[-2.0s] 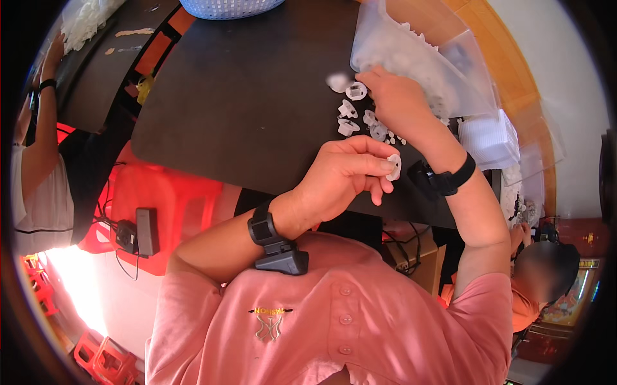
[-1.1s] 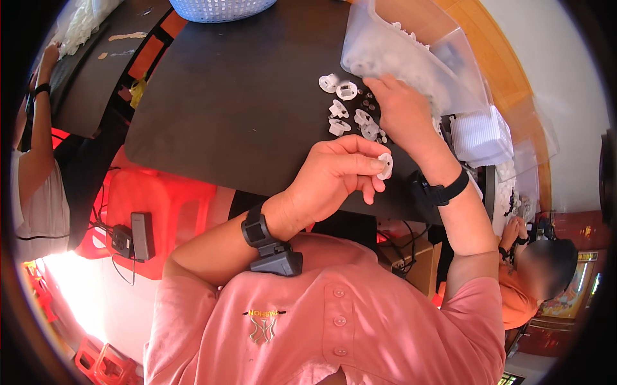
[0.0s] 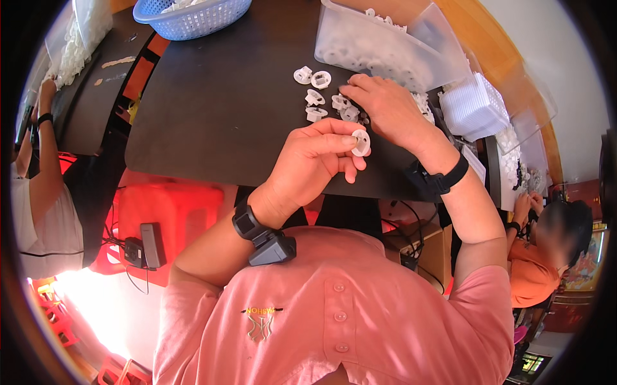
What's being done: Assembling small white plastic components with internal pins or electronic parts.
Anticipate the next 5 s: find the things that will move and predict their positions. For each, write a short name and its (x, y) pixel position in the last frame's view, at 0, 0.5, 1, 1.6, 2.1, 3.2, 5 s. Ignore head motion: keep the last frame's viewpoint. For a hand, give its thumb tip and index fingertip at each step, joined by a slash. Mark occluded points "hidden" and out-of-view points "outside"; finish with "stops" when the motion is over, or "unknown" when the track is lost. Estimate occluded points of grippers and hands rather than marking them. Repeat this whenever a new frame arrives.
round white plastic housing: (361, 142) (359, 145) (351, 137) (348, 131) (350, 134) (360, 145) (354, 142)
left hand: (346, 136)/(362, 133) (346, 136)/(360, 132) (338, 130)/(355, 124) (332, 122)/(350, 117) (334, 126)/(351, 121) (351, 149)/(361, 135) (343, 138)/(356, 129)
right hand: (366, 109)/(347, 90) (367, 111)/(346, 94) (385, 120)/(363, 102) (380, 137)/(369, 127) (370, 150)/(368, 138) (370, 155)/(376, 155) (376, 147)/(376, 142)

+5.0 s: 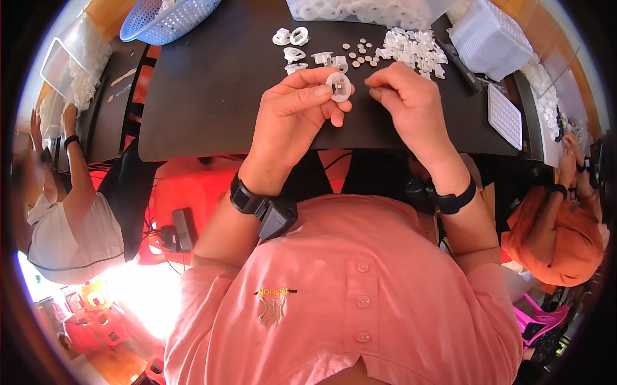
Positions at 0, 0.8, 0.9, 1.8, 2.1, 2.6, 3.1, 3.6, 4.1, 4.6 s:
round white plastic housing: (338, 87) (331, 80) (331, 80) (330, 80) (332, 82) (328, 79) (329, 78) (355, 86) (357, 89) (359, 89)
silver button cell battery: (372, 90) (335, 81) (335, 80) (336, 81) (337, 83) (332, 81) hidden hidden hidden hidden
left hand: (322, 85)/(339, 73) (320, 76)/(335, 67) (320, 76)/(335, 66) (318, 76)/(334, 66) (320, 77)/(335, 67) (318, 75)/(331, 64) (324, 78)/(334, 65) (357, 97)/(359, 72) (364, 100)/(363, 75) (368, 102)/(367, 77)
right hand: (376, 92)/(373, 86) (340, 79)/(341, 77) (340, 78)/(341, 77) (343, 78)/(342, 81) (344, 76)/(344, 82) (339, 75)/(343, 78) (340, 76)/(344, 78) (362, 93)/(367, 90) stops

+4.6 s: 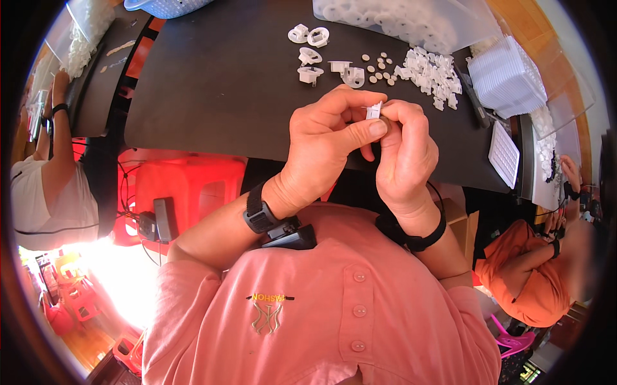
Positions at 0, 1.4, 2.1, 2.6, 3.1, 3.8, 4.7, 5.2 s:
round white plastic housing: (374, 111) (372, 111) (368, 113) (359, 101) (365, 104) (363, 112) (366, 118) (370, 64)
small white plastic cover: hidden hidden (431, 115) (419, 170) (372, 102) (367, 111) hidden hidden
left hand: (382, 126)/(384, 99) (371, 121)/(379, 99) (360, 111)/(370, 93) (338, 98)/(361, 84) (345, 97)/(365, 85) (348, 105)/(365, 93) (355, 112)/(367, 102) (326, 96)/(351, 86)
right hand: (379, 117)/(386, 112) (389, 123)/(389, 119) (436, 122)/(438, 117) (414, 178)/(424, 172) (378, 97)/(381, 102) (376, 108)/(384, 114) (365, 121)/(367, 95) (378, 54)/(380, 43)

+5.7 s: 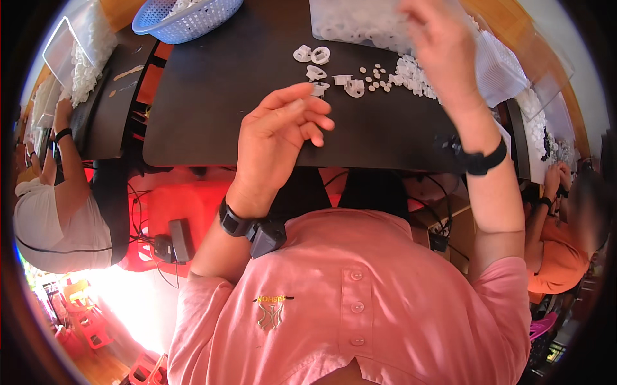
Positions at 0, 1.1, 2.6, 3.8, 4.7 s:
round white plastic housing: (355, 88) (391, 119) (362, 110) (355, 95) (359, 109)
silver button cell battery: hidden hidden (390, 89) (332, 154) (368, 117)
left hand: (296, 102)/(314, 91) (392, 117)/(391, 112) (351, 104)/(369, 101) (347, 90)/(361, 82) (351, 107)/(365, 99)
right hand: (405, 24)/(403, 15) (410, 119)/(399, 120) (396, 90)/(392, 85) (339, 153)/(342, 149) (379, 117)/(378, 115)

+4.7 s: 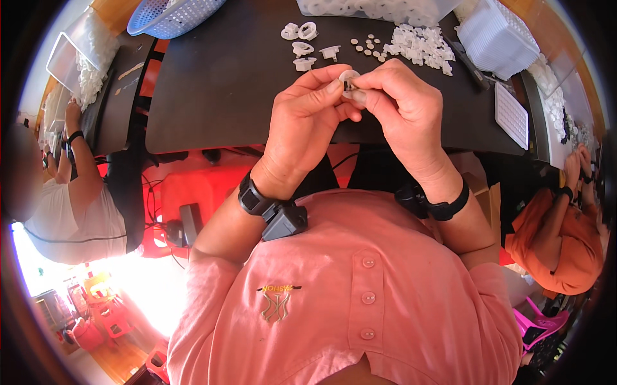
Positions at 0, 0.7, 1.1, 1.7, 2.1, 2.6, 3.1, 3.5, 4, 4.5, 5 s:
round white plastic housing: (349, 83) (353, 87) (358, 91) (357, 93) (359, 95) (354, 93) (352, 89) (352, 88) (356, 93) stops
left hand: (333, 79)/(349, 70) (338, 79)/(353, 75) (346, 85)/(359, 79) (344, 84)/(356, 79) (345, 87)/(357, 81) (344, 87)/(354, 79) (339, 81)/(352, 76) (334, 78)/(352, 76) (342, 84)/(356, 79) (350, 88)/(360, 82) (351, 92)/(358, 83)
right hand: (366, 88)/(362, 84) (363, 96)/(366, 90) (374, 93)/(372, 90) (364, 102)/(369, 101) (367, 106)/(369, 102) (367, 98)/(370, 100) (362, 96)/(364, 93) (371, 95)/(372, 93) (362, 101)/(367, 97) (375, 101)/(380, 100) (370, 101)/(374, 102)

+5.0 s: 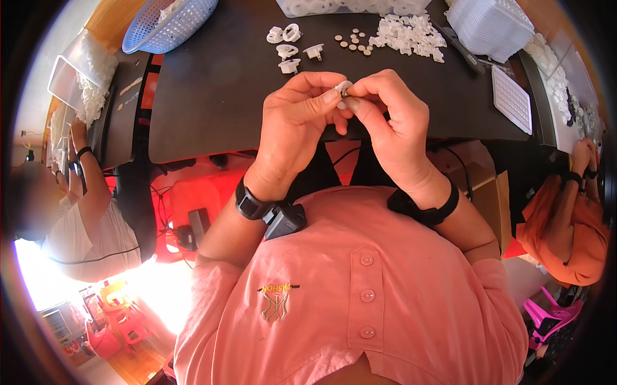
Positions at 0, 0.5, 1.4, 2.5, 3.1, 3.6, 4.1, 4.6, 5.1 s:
round white plastic housing: (343, 93) (338, 90) (321, 83) (317, 82) (334, 90) (338, 93) stops
left hand: (333, 90)/(342, 80) (322, 84)/(334, 76) (321, 86)/(318, 73) (299, 81)/(311, 69) (316, 87)/(329, 74) (322, 91)/(333, 78) (330, 96)/(339, 85) (325, 94)/(335, 84) (321, 93)/(333, 85)
right hand: (355, 97)/(358, 98) (352, 99)/(357, 96) (360, 92)/(362, 89) (369, 124)/(370, 114) (372, 141)/(374, 135) (372, 128)/(373, 124) (353, 99)/(358, 95) (345, 99)/(353, 95) (344, 101)/(351, 96)

